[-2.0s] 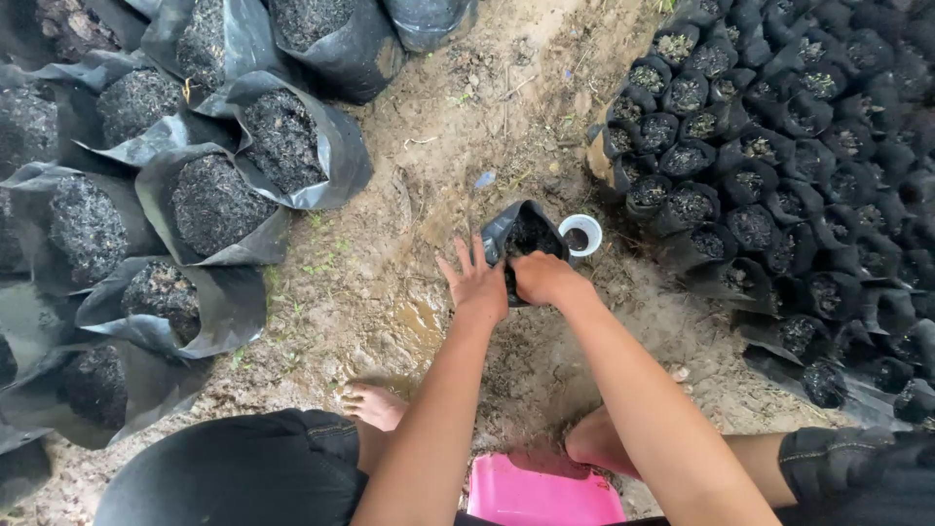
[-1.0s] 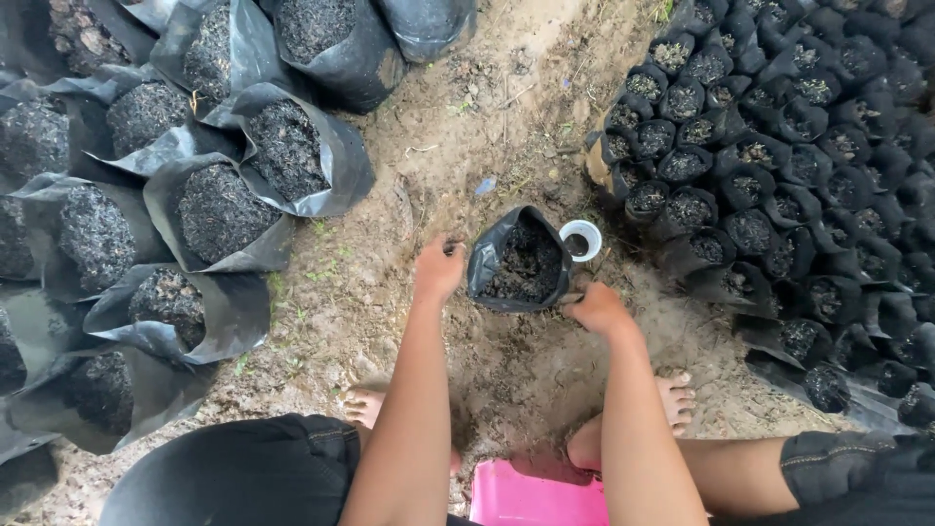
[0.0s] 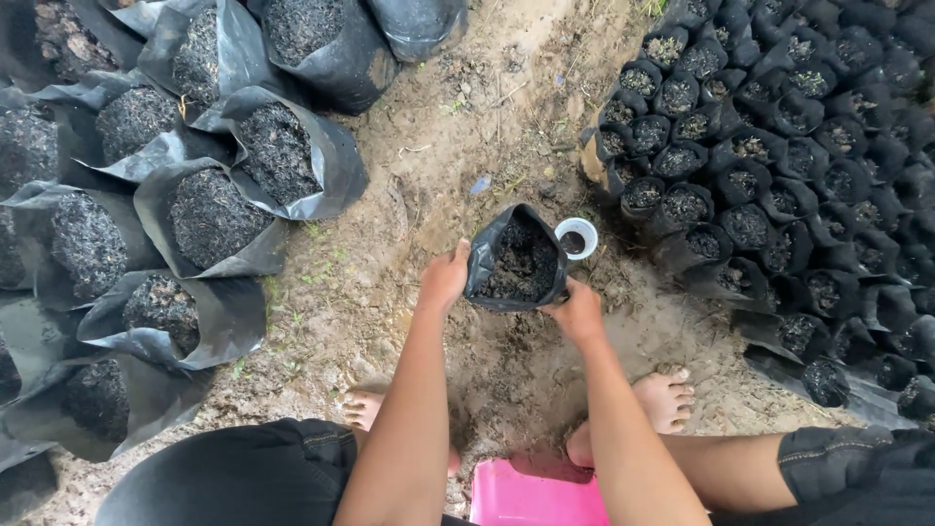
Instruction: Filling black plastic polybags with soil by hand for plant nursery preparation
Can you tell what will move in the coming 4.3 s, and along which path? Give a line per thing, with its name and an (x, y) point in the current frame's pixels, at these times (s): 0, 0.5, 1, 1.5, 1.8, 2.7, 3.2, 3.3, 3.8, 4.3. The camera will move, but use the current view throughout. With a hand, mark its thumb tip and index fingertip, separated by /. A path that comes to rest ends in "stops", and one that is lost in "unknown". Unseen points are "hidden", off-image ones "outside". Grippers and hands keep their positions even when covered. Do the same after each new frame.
left hand: (468, 241)/(465, 256) (486, 245)/(480, 264) (490, 243)/(481, 262) (476, 233)/(459, 251) (469, 241)/(467, 258) (494, 256)/(479, 244) (486, 249)/(480, 250) (481, 248)/(474, 241) (472, 278)/(454, 267) (477, 228)/(444, 243)
right hand: (535, 305)/(554, 274) (544, 301)/(545, 294) (538, 304)/(544, 282) (551, 305)/(572, 278) (520, 315)/(558, 267) (562, 257)/(572, 276) (553, 273)/(554, 278) (553, 272)/(556, 292) (540, 246)/(543, 243) (573, 258)/(559, 270)

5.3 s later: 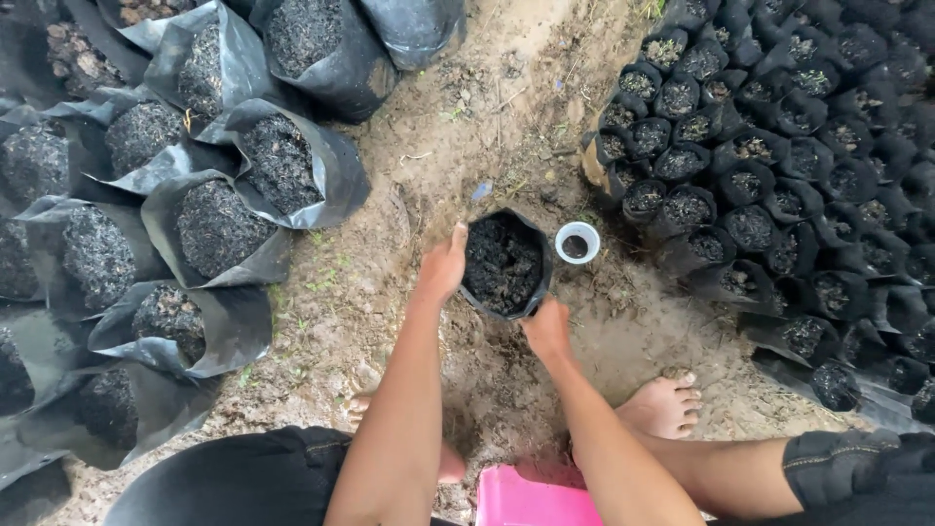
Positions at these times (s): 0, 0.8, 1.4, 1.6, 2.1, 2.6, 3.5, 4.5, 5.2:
black polybag filled with soil: (504, 264) (507, 262) (509, 263) (512, 261) (509, 260) (502, 248) (519, 242) stops
left hand: (463, 217)/(459, 238) (478, 229)/(473, 254) (512, 253)/(474, 228) (497, 256)/(467, 234) (479, 240)/(469, 233) (466, 243)/(452, 234) (488, 214)/(457, 216) (509, 222)/(489, 221) (510, 227)/(482, 213)
right hand: (525, 310)/(531, 309) (517, 301)/(521, 305) (553, 260)/(554, 283) (529, 272)/(543, 302) (534, 281)/(543, 303) (543, 252)/(550, 265) (558, 302)/(578, 313) (524, 277)/(531, 280) (526, 279)/(539, 271)

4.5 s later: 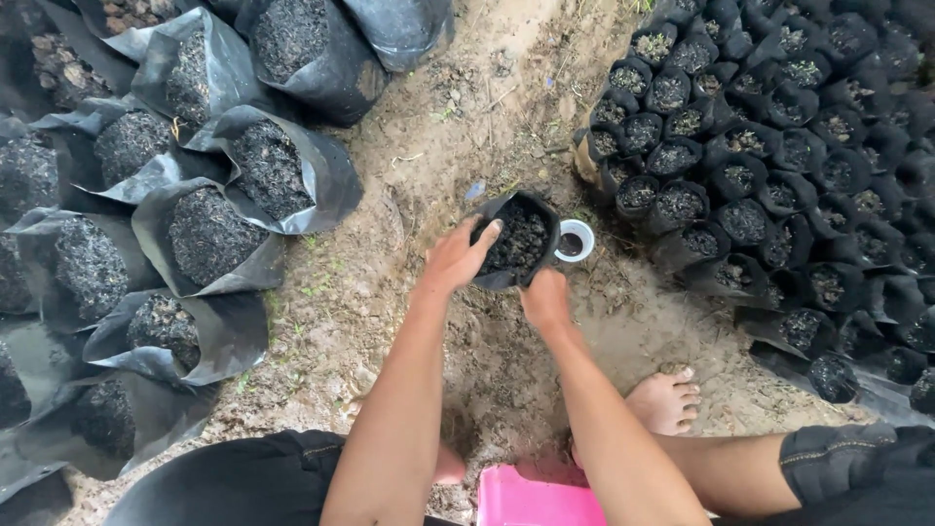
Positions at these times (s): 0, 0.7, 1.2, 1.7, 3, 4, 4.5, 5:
left hand: (501, 225)/(482, 224) (502, 230)/(475, 216) (480, 227)/(472, 222) (469, 236)/(458, 228) (490, 226)/(471, 232) (498, 238)/(485, 241) (486, 244)/(462, 229) (465, 236)/(444, 223)
right hand: (519, 279)/(526, 282) (521, 281)/(534, 273) (532, 271)/(543, 284) (557, 253)/(555, 280) (525, 312)/(550, 272) (520, 292)/(535, 281) (569, 265)/(577, 261) (565, 270)/(571, 276)

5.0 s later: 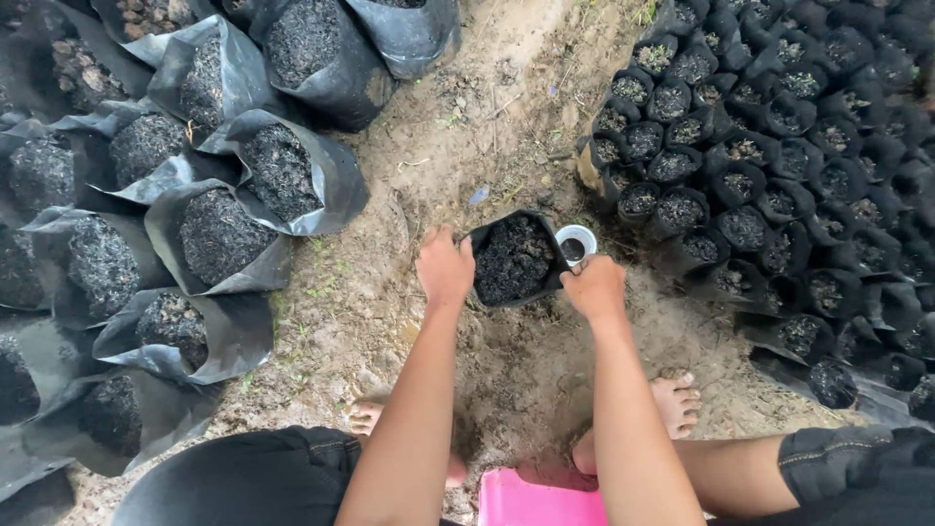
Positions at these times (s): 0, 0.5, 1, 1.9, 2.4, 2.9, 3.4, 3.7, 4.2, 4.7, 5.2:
left hand: (472, 238)/(452, 226) (513, 262)/(523, 252) (516, 276)/(526, 258) (516, 283)/(525, 244) (524, 277)/(521, 247) (513, 286)/(523, 241) (515, 284)/(512, 242) (516, 293)/(509, 250) (513, 293)/(510, 256) (526, 301)/(522, 254) (523, 295)/(519, 268)
right hand: (570, 273)/(576, 279) (548, 243)/(539, 230) (554, 250)/(547, 227) (540, 243)/(530, 221) (533, 247)/(520, 225) (546, 242)/(537, 225) (528, 255)/(520, 242) (522, 245)/(513, 232) (530, 258)/(519, 247) (539, 246)/(535, 230) (539, 255)/(530, 246)

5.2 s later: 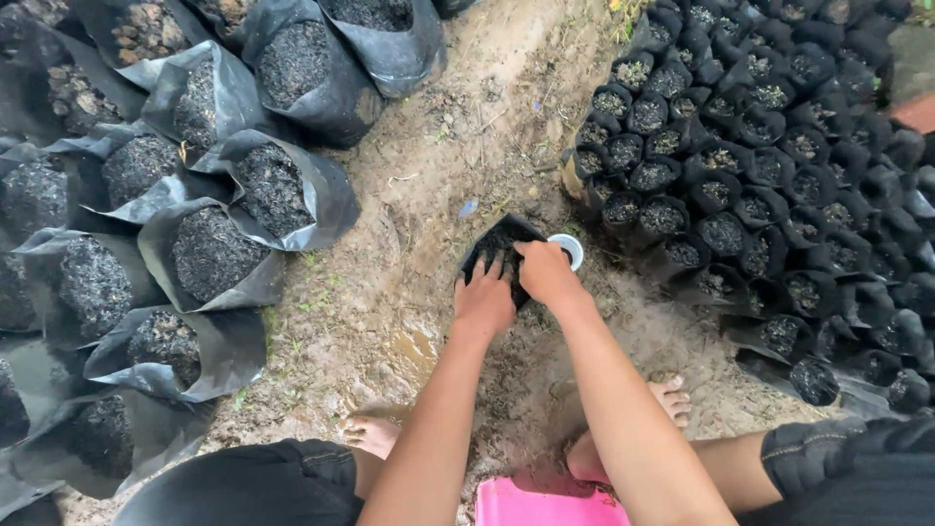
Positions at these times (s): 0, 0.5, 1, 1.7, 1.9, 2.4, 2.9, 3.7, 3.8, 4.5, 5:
left hand: (512, 303)/(507, 277) (513, 302)/(510, 269) (511, 303)/(513, 265) (512, 307)/(520, 278) (512, 306)/(519, 274) (500, 307)/(506, 271) (506, 291)/(503, 262) (514, 293)/(509, 257) (512, 292)/(510, 253) (508, 297)/(502, 254) (504, 298)/(493, 262)
right hand: (526, 264)/(517, 255) (524, 269)/(519, 258) (524, 268)/(516, 257) (533, 261)/(526, 246) (525, 264)/(519, 243) (525, 267)/(509, 248) (521, 267)/(506, 251) (528, 273)/(524, 268) (529, 278)/(526, 276) (527, 267)/(524, 256) (523, 266)/(511, 237)

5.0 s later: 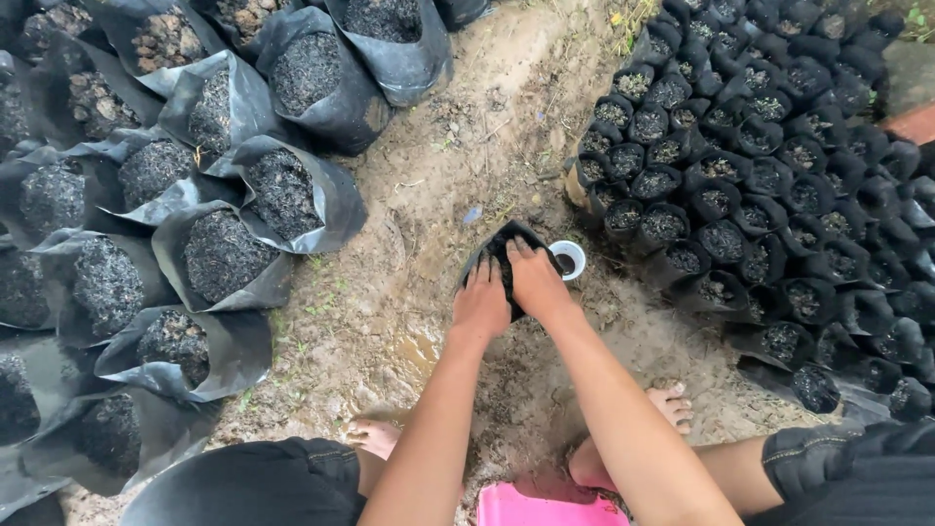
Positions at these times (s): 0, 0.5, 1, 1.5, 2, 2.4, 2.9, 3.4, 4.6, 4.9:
right hand: (524, 270)/(513, 241) (518, 261)/(504, 244) (512, 264)/(497, 256) (521, 277)/(508, 266) (520, 273)/(509, 265) (512, 264)/(500, 247) (514, 261)/(494, 247) (512, 269)/(500, 259) (519, 264)/(506, 238) (523, 272)/(510, 258)

